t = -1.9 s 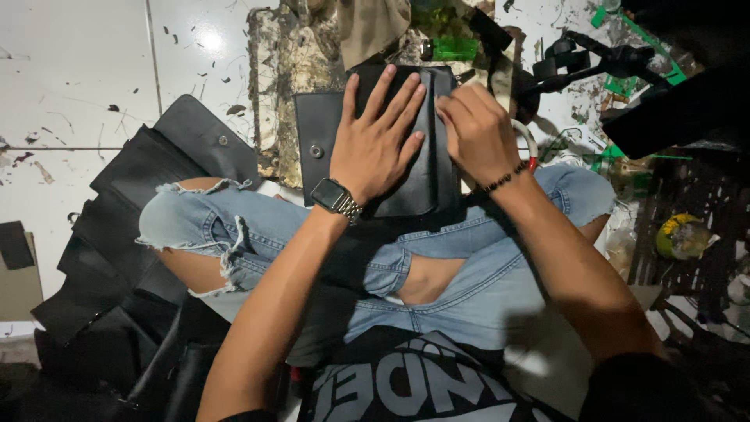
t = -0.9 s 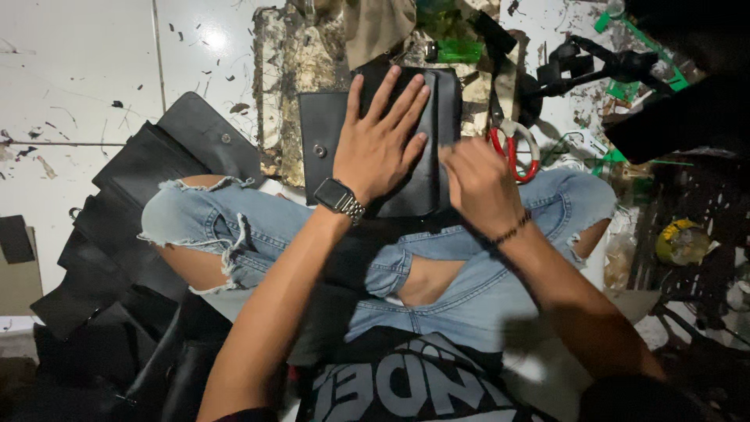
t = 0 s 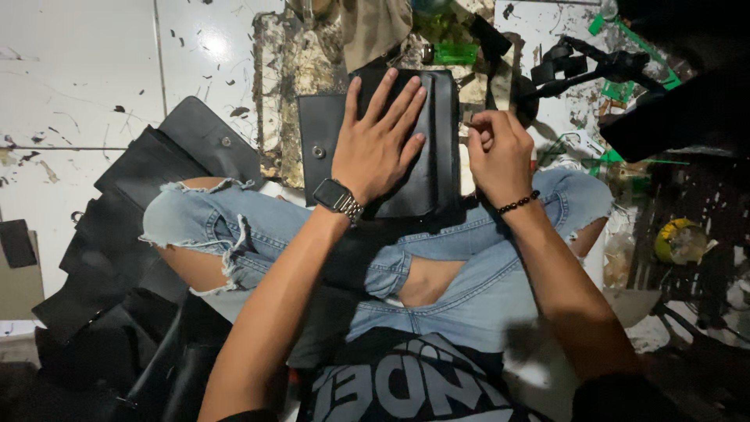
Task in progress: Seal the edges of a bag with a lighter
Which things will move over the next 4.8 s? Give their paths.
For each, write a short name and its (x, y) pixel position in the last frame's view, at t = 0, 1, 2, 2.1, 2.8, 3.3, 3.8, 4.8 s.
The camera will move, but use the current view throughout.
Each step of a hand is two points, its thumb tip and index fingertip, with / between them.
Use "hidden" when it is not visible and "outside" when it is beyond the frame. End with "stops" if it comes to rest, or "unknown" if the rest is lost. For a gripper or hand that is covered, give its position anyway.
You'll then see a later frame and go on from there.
right hand: (477, 129)/(475, 123) (449, 195)/(437, 193) (439, 204)/(435, 177) (451, 222)/(441, 219) (441, 207)/(439, 196) (440, 206)/(441, 202) (445, 199)/(448, 203) (440, 232)/(432, 211)

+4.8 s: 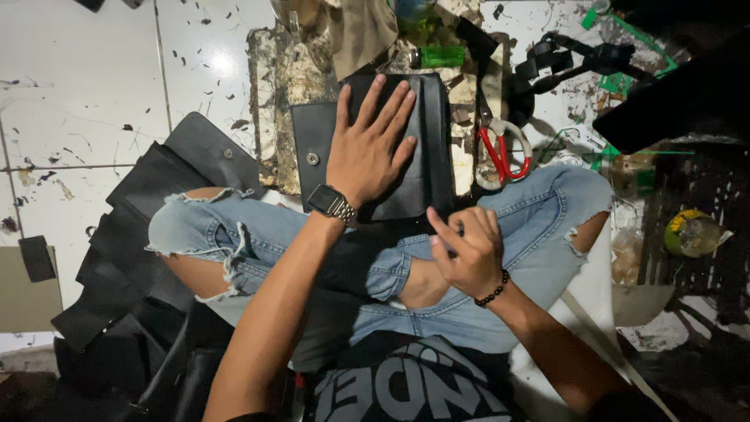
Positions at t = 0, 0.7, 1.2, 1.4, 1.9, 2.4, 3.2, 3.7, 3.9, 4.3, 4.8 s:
left hand: (415, 138)/(414, 93) (415, 137)/(414, 92) (399, 128)/(402, 84) (399, 129)/(395, 86) (392, 131)/(395, 88) (395, 129)/(397, 86) stops
right hand: (435, 233)/(426, 212) (404, 179)/(423, 116) (398, 220)/(409, 160) (406, 239)/(416, 185) (398, 227)/(408, 180) (391, 200)/(406, 158) (395, 222)/(405, 179) (400, 201)/(403, 165) (396, 220)/(405, 179) (390, 221)/(405, 180) (414, 234)/(406, 223)

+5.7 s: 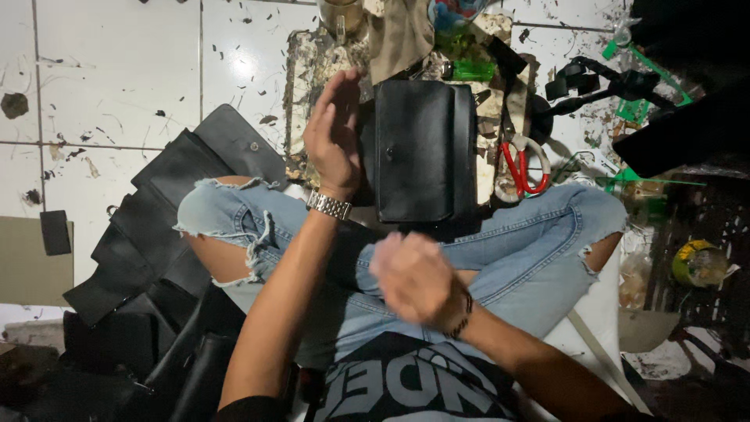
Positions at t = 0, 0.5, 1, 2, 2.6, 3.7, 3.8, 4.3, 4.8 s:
black leather clutch bag: (422, 151) (422, 152) (449, 152) (436, 154) (440, 151) (354, 168) (350, 167) (399, 156) (427, 146)
small tan rubber eraser: hidden hidden hidden hidden hidden hidden (504, 136) (503, 180) (436, 172)
left hand: (332, 106)/(341, 76) (341, 104)/(357, 76) (337, 107)/(349, 76) (428, 145)/(437, 110) (432, 94)/(449, 71) (335, 221)/(336, 222) (341, 216)/(334, 226) (397, 201)/(410, 223) (423, 210)/(417, 203)
right hand: (379, 279)/(373, 265) (484, 202)/(474, 223) (535, 204)/(509, 205) (488, 215)/(517, 183) (490, 248)/(488, 235) (487, 173)/(493, 152) (493, 149)/(505, 130) (502, 187)/(510, 184) (438, 175)/(442, 173)

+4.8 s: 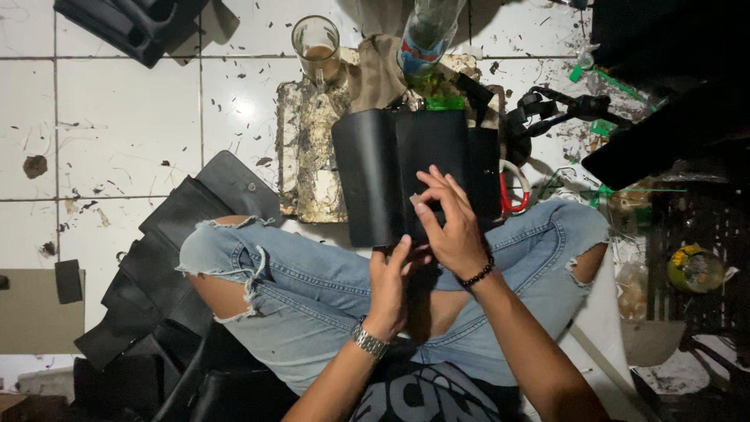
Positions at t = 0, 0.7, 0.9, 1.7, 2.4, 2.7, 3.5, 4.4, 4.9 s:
black leather clutch bag: (410, 176) (400, 174) (399, 173) (396, 176) (397, 176) (397, 176) (395, 179) (405, 177) (407, 176)
small tan rubber eraser: (415, 200) (395, 205) (395, 204) (384, 210) (383, 216) (375, 263) hidden hidden hidden
left hand: (410, 236)/(406, 229) (364, 202)/(361, 162) (372, 164)/(374, 127) (369, 166)/(372, 129) (368, 167)/(371, 130) (369, 166)/(372, 129) (358, 169)/(360, 129) (370, 149)/(373, 114) (370, 151)/(375, 114)
right hand: (417, 203)/(421, 200) (397, 211)/(400, 206) (396, 211)/(399, 208) (386, 218)/(390, 219) (384, 225)/(389, 226) (374, 277)/(381, 274) (378, 154)/(383, 127) (487, 145)/(493, 142) (479, 151)/(503, 131)

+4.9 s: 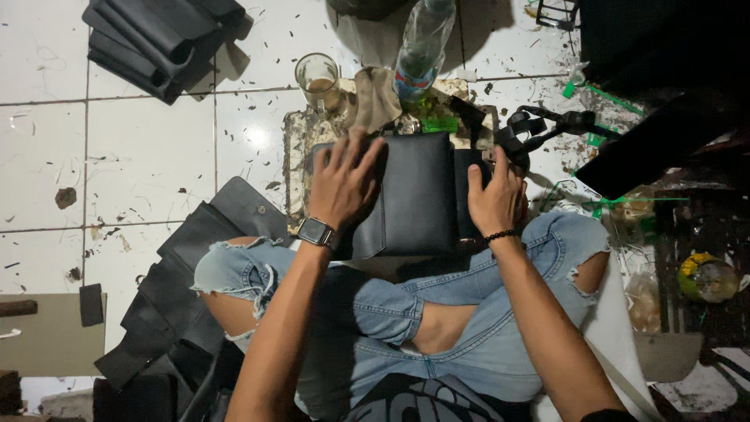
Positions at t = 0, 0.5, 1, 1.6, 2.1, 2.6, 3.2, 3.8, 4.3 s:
black leather clutch bag: (405, 195) (399, 197) (404, 230) (387, 290) (395, 280) (401, 328) (403, 335) (394, 345) (395, 346)
green lighter: (437, 124) (437, 124) (437, 124) (437, 124) (440, 162) (415, 253) (425, 265) (423, 267) (421, 270)
left hand: (369, 173)/(371, 138) (358, 168)/(313, 139) (365, 194)/(318, 149) (353, 246)/(340, 223) (333, 219)/(352, 229) (348, 249)/(366, 270) (356, 248)/(375, 275) (367, 255)/(383, 282) (367, 259)/(381, 288)
right hand: (473, 168)/(496, 149) (457, 179)/(462, 170) (452, 215)/(454, 194) (427, 168)/(427, 152) (448, 155)/(432, 145) (412, 247)/(401, 234) (423, 243)/(412, 231) (416, 258)/(419, 248) (414, 262)/(416, 252)

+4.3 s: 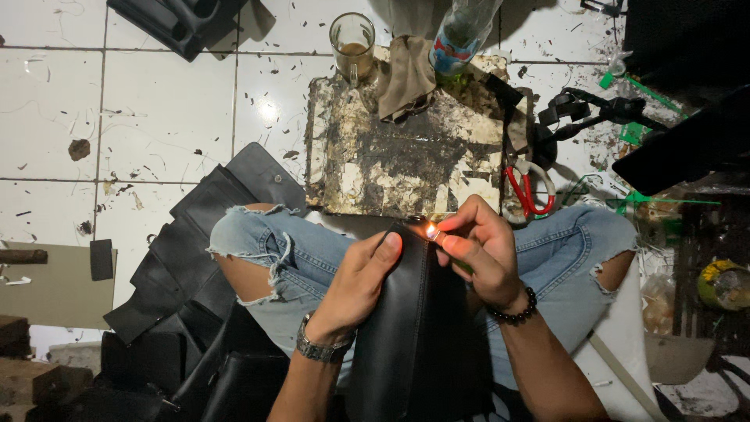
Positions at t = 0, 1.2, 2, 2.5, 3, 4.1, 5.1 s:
black leather clutch bag: (420, 322) (421, 317) (420, 312) (435, 316) (427, 273) (377, 289) (414, 305)
green lighter: (450, 249) (473, 259) (482, 250) (542, 258) hidden (539, 283) (506, 295)
left hand: (396, 232)/(408, 263) (390, 239)/(399, 271) (392, 247)/(394, 275) (402, 283)/(384, 218) (323, 281)/(400, 262) (326, 308)/(315, 273) (434, 298)/(465, 267)
right hand: (445, 240)/(446, 230) (447, 272)/(440, 240) (461, 256)/(452, 225) (510, 270)/(520, 260) outside/(379, 412) (535, 274)/(530, 242) (472, 312)/(491, 285)

